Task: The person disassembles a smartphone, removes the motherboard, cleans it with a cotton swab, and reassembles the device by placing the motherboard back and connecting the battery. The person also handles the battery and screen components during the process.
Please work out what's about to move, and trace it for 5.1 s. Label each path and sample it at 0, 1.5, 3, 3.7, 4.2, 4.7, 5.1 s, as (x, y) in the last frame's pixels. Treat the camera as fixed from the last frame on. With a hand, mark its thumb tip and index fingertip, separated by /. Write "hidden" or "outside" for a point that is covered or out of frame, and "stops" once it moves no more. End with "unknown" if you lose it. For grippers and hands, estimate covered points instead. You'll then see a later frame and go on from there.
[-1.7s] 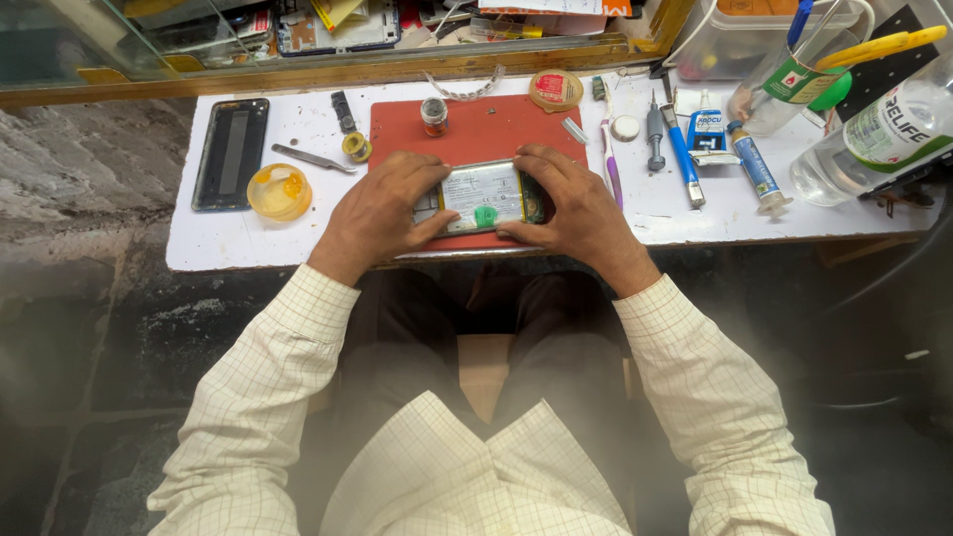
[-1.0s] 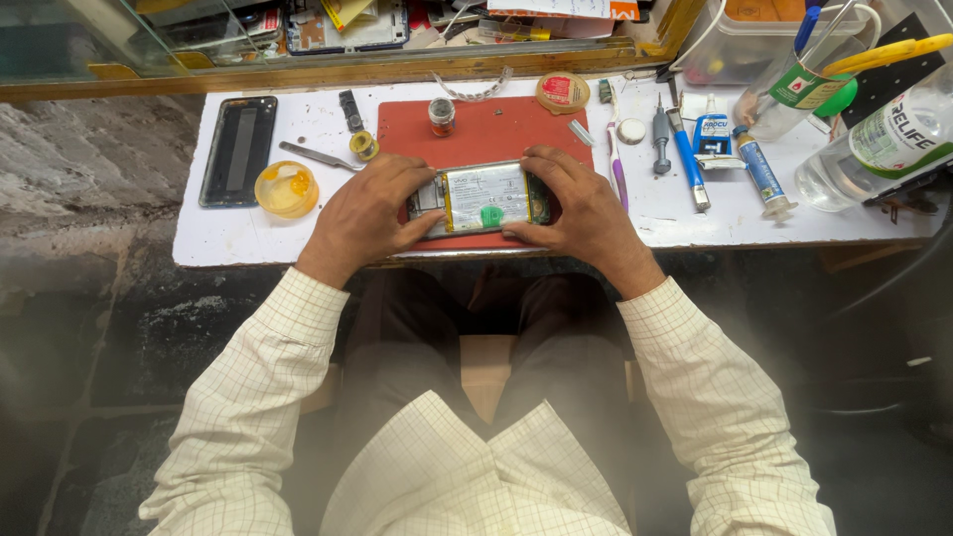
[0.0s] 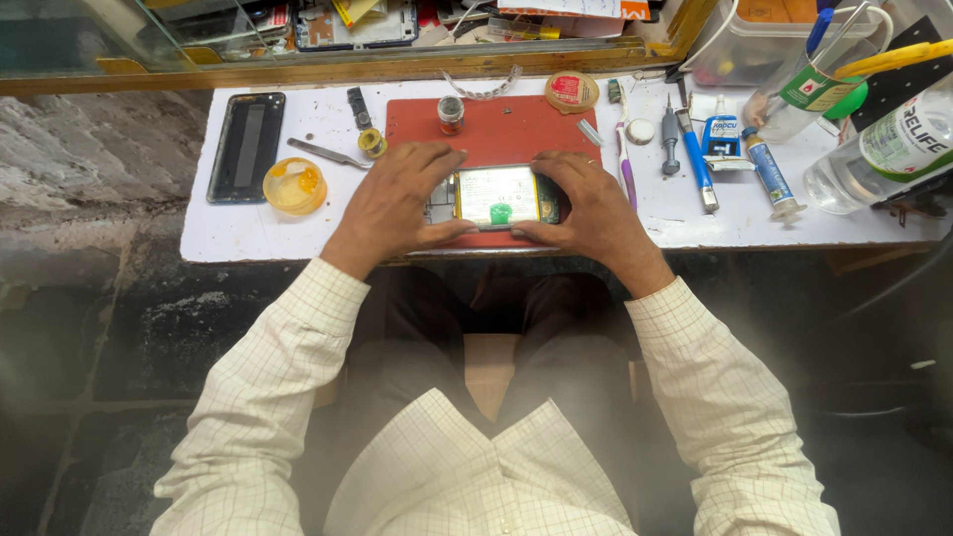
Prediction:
small black plastic phone module: (359, 107) (359, 107) (359, 107) (357, 103) (351, 98) (361, 80) (352, 99)
left hand: (469, 229)/(456, 157) (472, 239)/(447, 160) (347, 102)/(338, 79) (361, 122)/(346, 82) (350, 93)/(344, 72) (365, 79)/(359, 67) (345, 97)/(339, 88)
right hand: (518, 231)/(535, 165) (519, 227)/(528, 155) (534, 184)/(546, 135) (539, 178)/(556, 135) (546, 163)/(560, 124) (407, 105)/(409, 91) (387, 106)/(389, 104)

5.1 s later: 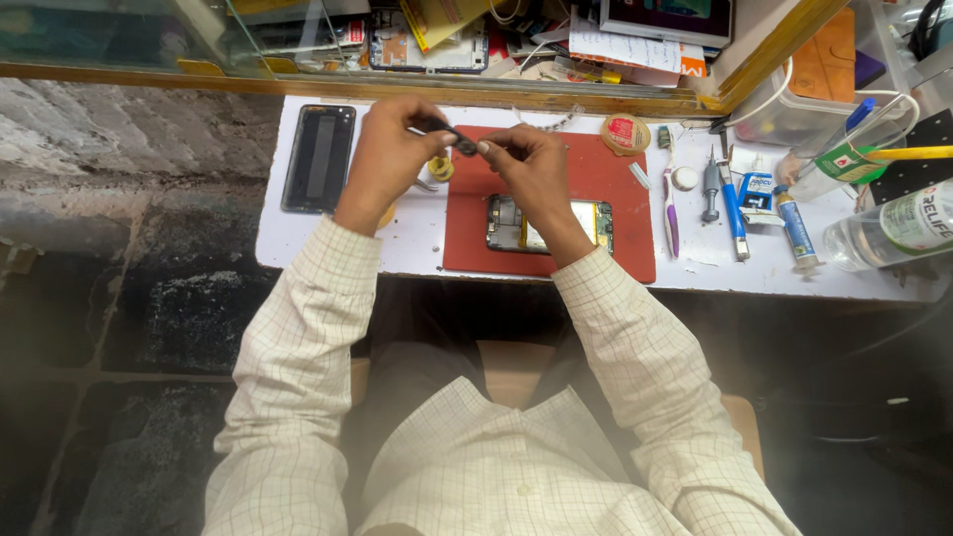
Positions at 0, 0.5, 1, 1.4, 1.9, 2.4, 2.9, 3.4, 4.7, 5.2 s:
opened smartphone with exposed battery: (542, 226) (542, 226) (542, 226) (542, 226) (542, 226) (542, 226) (542, 226) (542, 226) (574, 237) (575, 236)
small black plastic phone module: (454, 138) (440, 163) (497, 186) (610, 220) (653, 238) (672, 265) (657, 254) (663, 263) (638, 223) (635, 221)
small yellow wire spool: (441, 168) (441, 168) (443, 170) (445, 171) (387, 124) (394, 129) (402, 135) stops
left hand: (449, 137)/(444, 127) (441, 162)/(426, 142) (499, 190)/(482, 169) (458, 191)/(434, 161) (403, 138)/(385, 117) (438, 155)/(414, 128) (586, 239)/(606, 219) (582, 233)/(613, 220) (600, 273)/(599, 198) (600, 271)/(602, 196)
right hand: (481, 147)/(483, 144) (488, 172)/(496, 168) (520, 197)/(518, 186) (623, 229)/(623, 218) (665, 247)/(664, 237) (688, 267)/(675, 247) (651, 275)/(663, 248) (661, 277)/(669, 255) (631, 222)/(640, 207) (629, 219)/(635, 208)

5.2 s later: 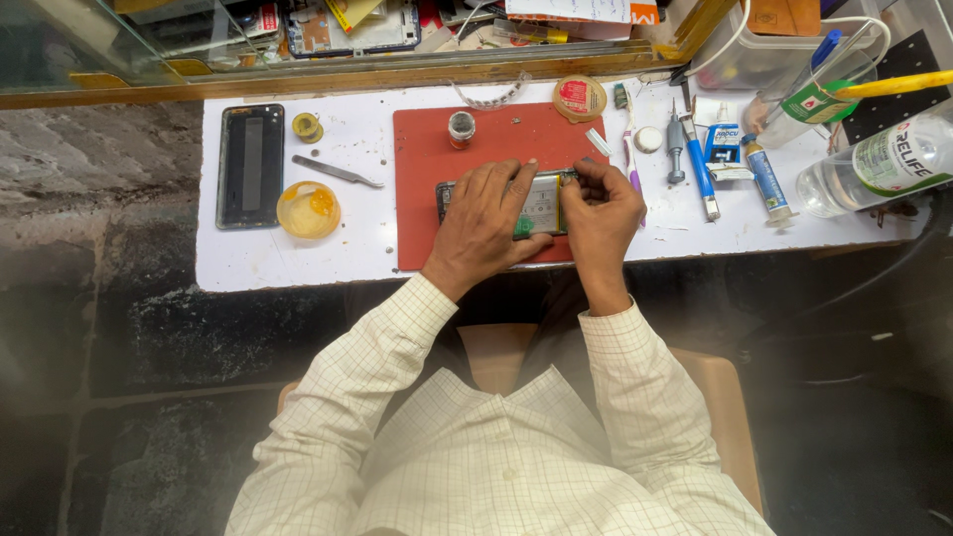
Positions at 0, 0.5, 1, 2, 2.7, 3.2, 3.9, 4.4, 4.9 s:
small black plastic phone module: (573, 180) (574, 177) (571, 168) (573, 169) (572, 168) (572, 168) (576, 171) (595, 168) (600, 177)
left hand: (546, 240)/(532, 160) (544, 206)/(531, 156) (553, 163)/(554, 159) (560, 168)/(554, 167) (559, 169)/(556, 163) (557, 166)/(556, 162) (561, 170)/(555, 169) (504, 258)/(507, 167) (511, 259)/(506, 168)
right hand: (571, 179)/(575, 165) (569, 180)/(576, 160) (568, 174)/(575, 153) (569, 174)/(576, 156) (568, 175)/(576, 156) (568, 174)/(577, 156) (570, 178)/(576, 159) (576, 191)/(574, 175) (611, 202)/(619, 187)

